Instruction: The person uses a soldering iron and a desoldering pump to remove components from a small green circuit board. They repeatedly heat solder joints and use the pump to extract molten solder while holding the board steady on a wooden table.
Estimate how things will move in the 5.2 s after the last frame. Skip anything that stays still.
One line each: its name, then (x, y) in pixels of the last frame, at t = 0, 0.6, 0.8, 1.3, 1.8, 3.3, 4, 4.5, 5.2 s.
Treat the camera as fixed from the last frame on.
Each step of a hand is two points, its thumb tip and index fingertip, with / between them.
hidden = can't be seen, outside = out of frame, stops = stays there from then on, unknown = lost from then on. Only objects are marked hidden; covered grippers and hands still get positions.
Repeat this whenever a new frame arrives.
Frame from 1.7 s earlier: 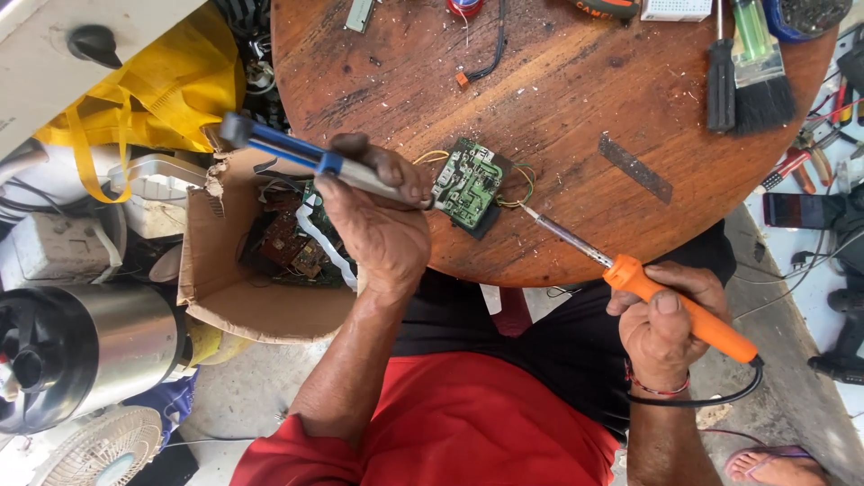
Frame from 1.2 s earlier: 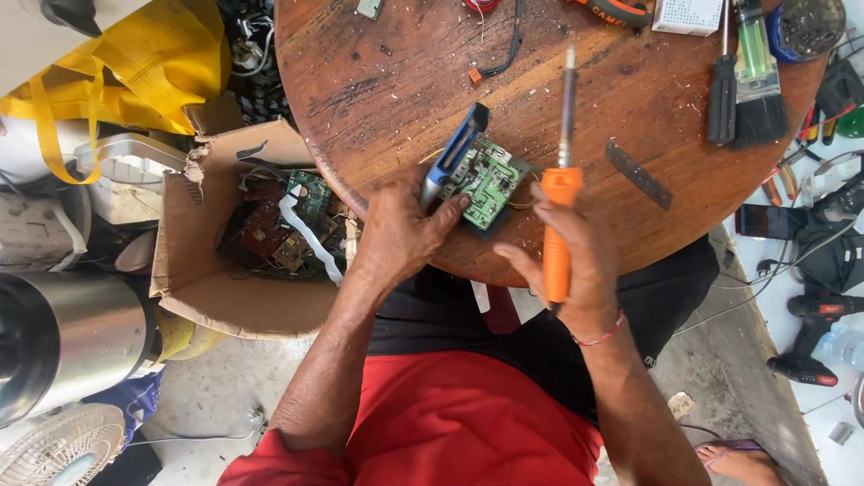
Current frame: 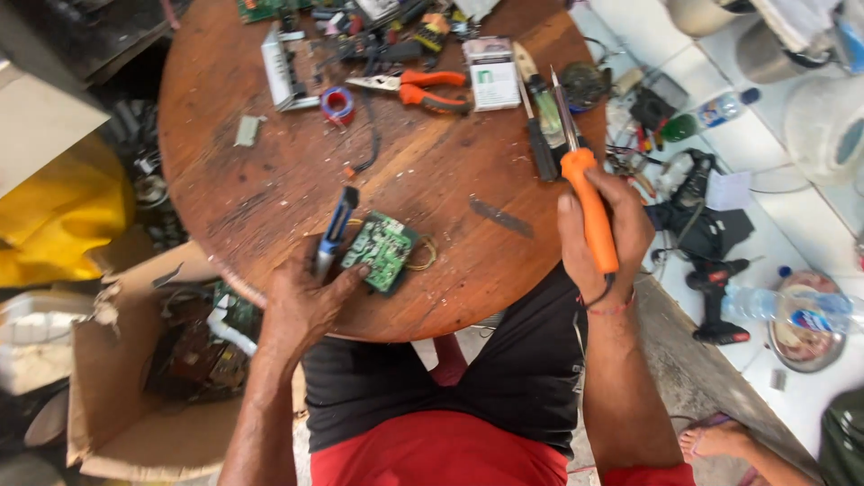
orange soldering iron: (581, 173) (616, 113) (612, 115) (566, 298) (526, 355) (494, 351) (491, 354) (492, 355) (482, 366)
blue and silver desoldering pump: (333, 238) (312, 229) (311, 230) (350, 255) (355, 255) (300, 266) stops
small green circuit board with yellow wires: (381, 251) (361, 240) (360, 240) (371, 251) (391, 262) (397, 259) stops
left hand: (373, 266)/(347, 245) (344, 262)/(319, 248) (348, 259)/(318, 248) (367, 278)/(341, 254) (367, 280)/(350, 248) (301, 283)/(329, 251) stops
right hand: (568, 193)/(592, 166) (608, 106)/(615, 98) (606, 108)/(615, 101) (582, 313)/(590, 296) (537, 371)/(536, 350) (503, 363)/(507, 346) (498, 366)/(506, 351) (500, 369)/(507, 353) (492, 384)/(497, 365)

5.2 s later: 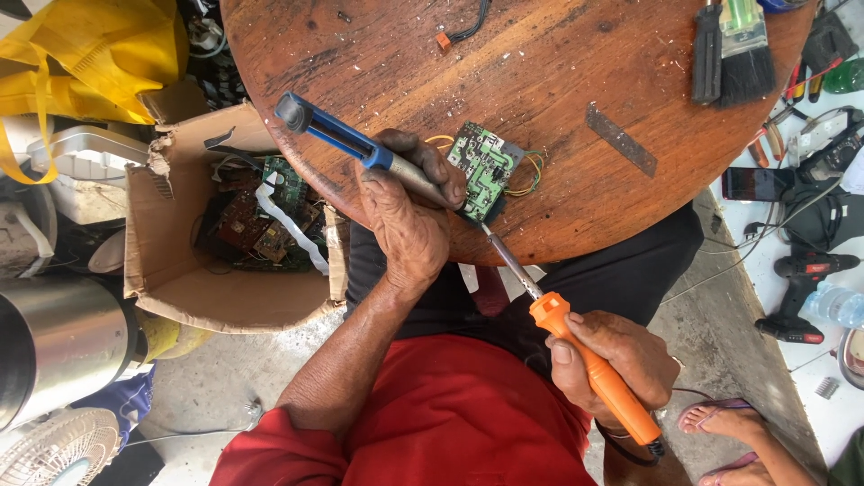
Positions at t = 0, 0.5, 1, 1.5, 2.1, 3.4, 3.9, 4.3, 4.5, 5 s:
blue and silver desoldering pump: (377, 157) (381, 156) (384, 154) (386, 151) (386, 152) (267, 158) (324, 155) (371, 165) (385, 166) (391, 158)
left hand: (377, 178)/(400, 141) (377, 178)/(410, 142) (385, 180)/(415, 141) (386, 179)/(413, 138) (383, 177)/(416, 139) (105, 178)/(303, 184) (283, 154)/(364, 168) (355, 191)/(390, 158) (408, 195)/(408, 153) (410, 184)/(417, 126)

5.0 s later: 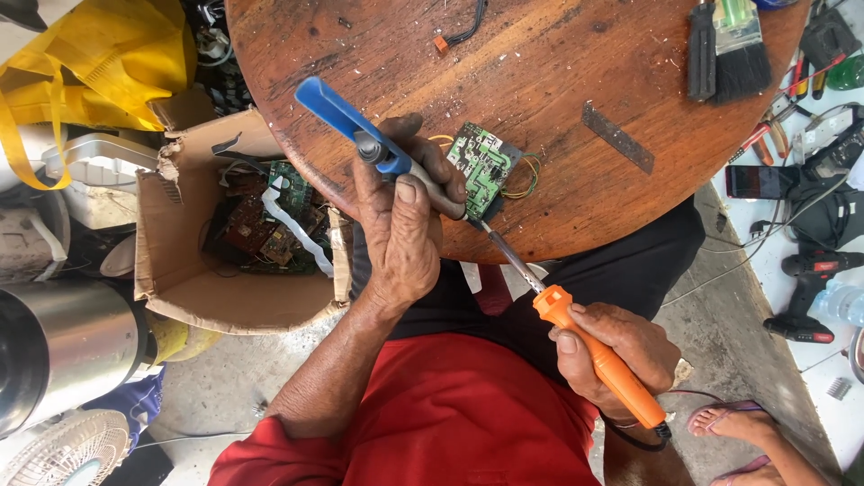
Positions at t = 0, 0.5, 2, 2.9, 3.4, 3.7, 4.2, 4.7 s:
orange soldering iron: (562, 311) (562, 311) (582, 324) (580, 352) (602, 285) (614, 276) (607, 269) (632, 243)
blue and silver desoldering pump: (386, 155) (399, 154) (437, 144) (464, 203) (475, 152) (477, 155) (478, 150) (479, 144)
small green circuit board with yellow wires: (481, 170) (481, 170) (476, 178) (486, 210) (488, 152) (494, 146) stops
left hand: (405, 180)/(411, 125) (401, 181)/(424, 129) (446, 174)/(433, 144) (479, 227)/(462, 173) (489, 184)/(446, 120) (503, 193)/(453, 112) (501, 190)/(450, 115) (496, 186)/(447, 111)
right hand: (567, 331)/(581, 314) (567, 330)/(578, 314) (586, 346)/(601, 328) (583, 378)/(593, 358) (589, 299)/(615, 289) (618, 291)/(630, 282) (613, 287)/(623, 279) (654, 254)/(648, 247)

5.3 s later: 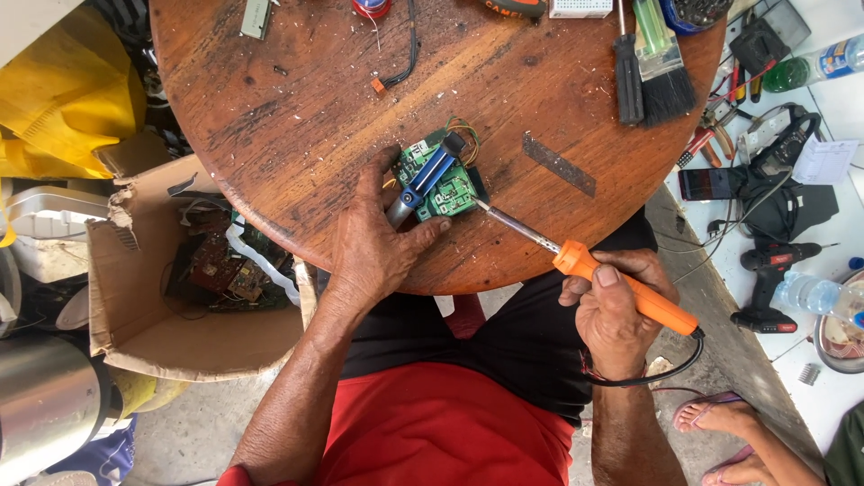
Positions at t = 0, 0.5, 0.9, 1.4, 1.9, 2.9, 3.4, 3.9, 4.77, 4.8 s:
orange soldering iron: (582, 265) (583, 265) (579, 271) (559, 291) (542, 300) (517, 305) (519, 303) (538, 298) (554, 267) (557, 269)
right hand: (602, 272)/(600, 263) (603, 274)/(599, 264) (598, 279)/(596, 267) (567, 300)/(578, 290) (541, 314)/(553, 303) (509, 323)/(525, 311) (509, 319)/(520, 306) (541, 314)/(548, 300) (569, 280)/(570, 268) (569, 281)/(571, 269)

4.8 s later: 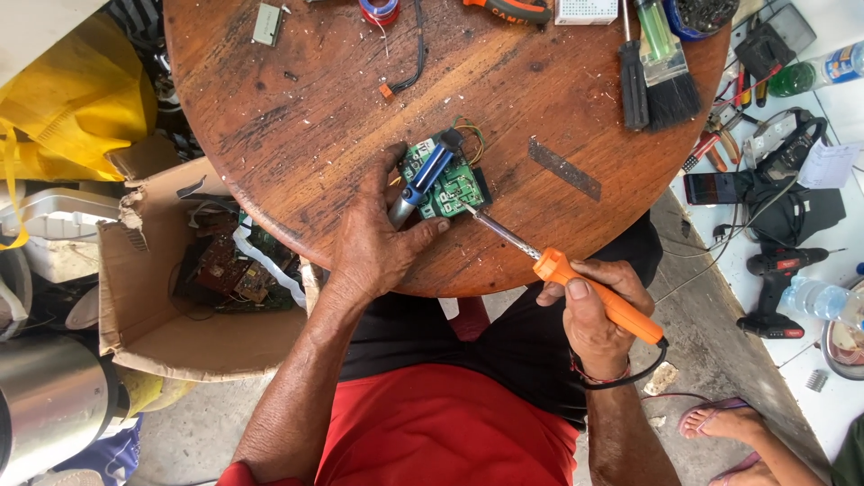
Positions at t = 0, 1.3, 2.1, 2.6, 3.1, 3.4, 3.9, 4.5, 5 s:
orange soldering iron: (560, 271) (545, 286) (548, 283) (547, 282) (553, 283) (555, 281) (553, 280) (552, 290) (544, 294)
blue and silver desoldering pump: (421, 180) (331, 184) (321, 207) (387, 185) (388, 180) (393, 173) (406, 188) (311, 168) (383, 156)
left hand: (441, 223)/(399, 146) (278, 171)/(365, 189) (295, 226)/(340, 180) (369, 195)/(414, 170) (372, 197)/(411, 168) (398, 195)/(422, 153) (420, 208)/(435, 170) (304, 197)/(339, 149) (395, 175)/(416, 137)
right hand: (573, 283)/(575, 271) (537, 297)/(549, 291) (547, 294)/(558, 285) (548, 294)/(559, 286) (558, 295)/(567, 285) (560, 293)/(568, 283) (557, 293)/(565, 282) (554, 301)/(565, 291) (548, 309)/(561, 302)

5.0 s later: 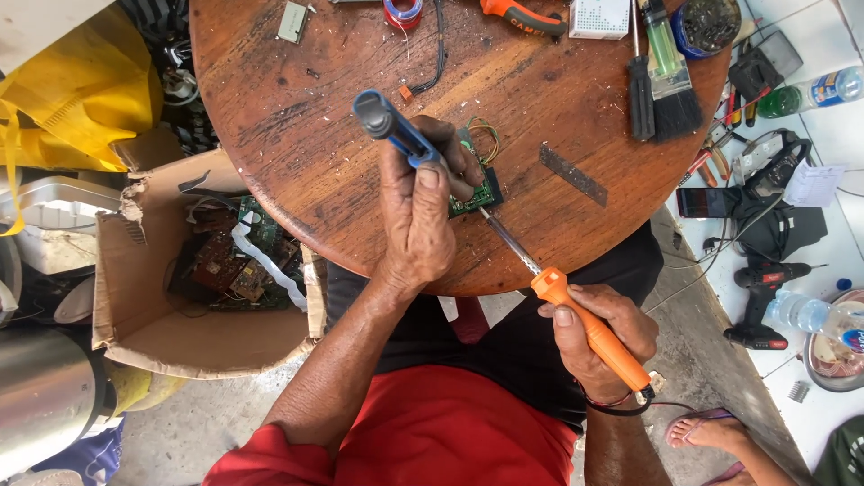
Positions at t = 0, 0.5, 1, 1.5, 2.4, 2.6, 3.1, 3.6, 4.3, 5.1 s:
orange soldering iron: (556, 292) (555, 292) (563, 289) (559, 291) (559, 268) (557, 263) (553, 260) (557, 260) (554, 262) (531, 275)
blue and silver desoldering pump: (419, 150) (425, 147) (423, 145) (421, 146) (372, 144) (402, 136) (407, 126) (409, 124) (409, 122) (419, 117)
left hand: (431, 168)/(449, 133) (440, 166)/(453, 134) (440, 163)/(450, 132) (440, 165)/(449, 131) (368, 165)/(374, 110) (403, 147)/(412, 105) (418, 126)/(420, 95) (415, 135)/(413, 93) (417, 136)/(414, 91) (433, 132)/(436, 95)
right hand: (560, 306)/(573, 300) (556, 307)/(573, 297) (568, 301)/(580, 291) (563, 304)/(573, 296) (558, 279)/(569, 265) (554, 276)/(566, 264) (549, 274)/(562, 261) (554, 275)/(565, 261) (555, 278)/(563, 265) (519, 297)/(539, 280)

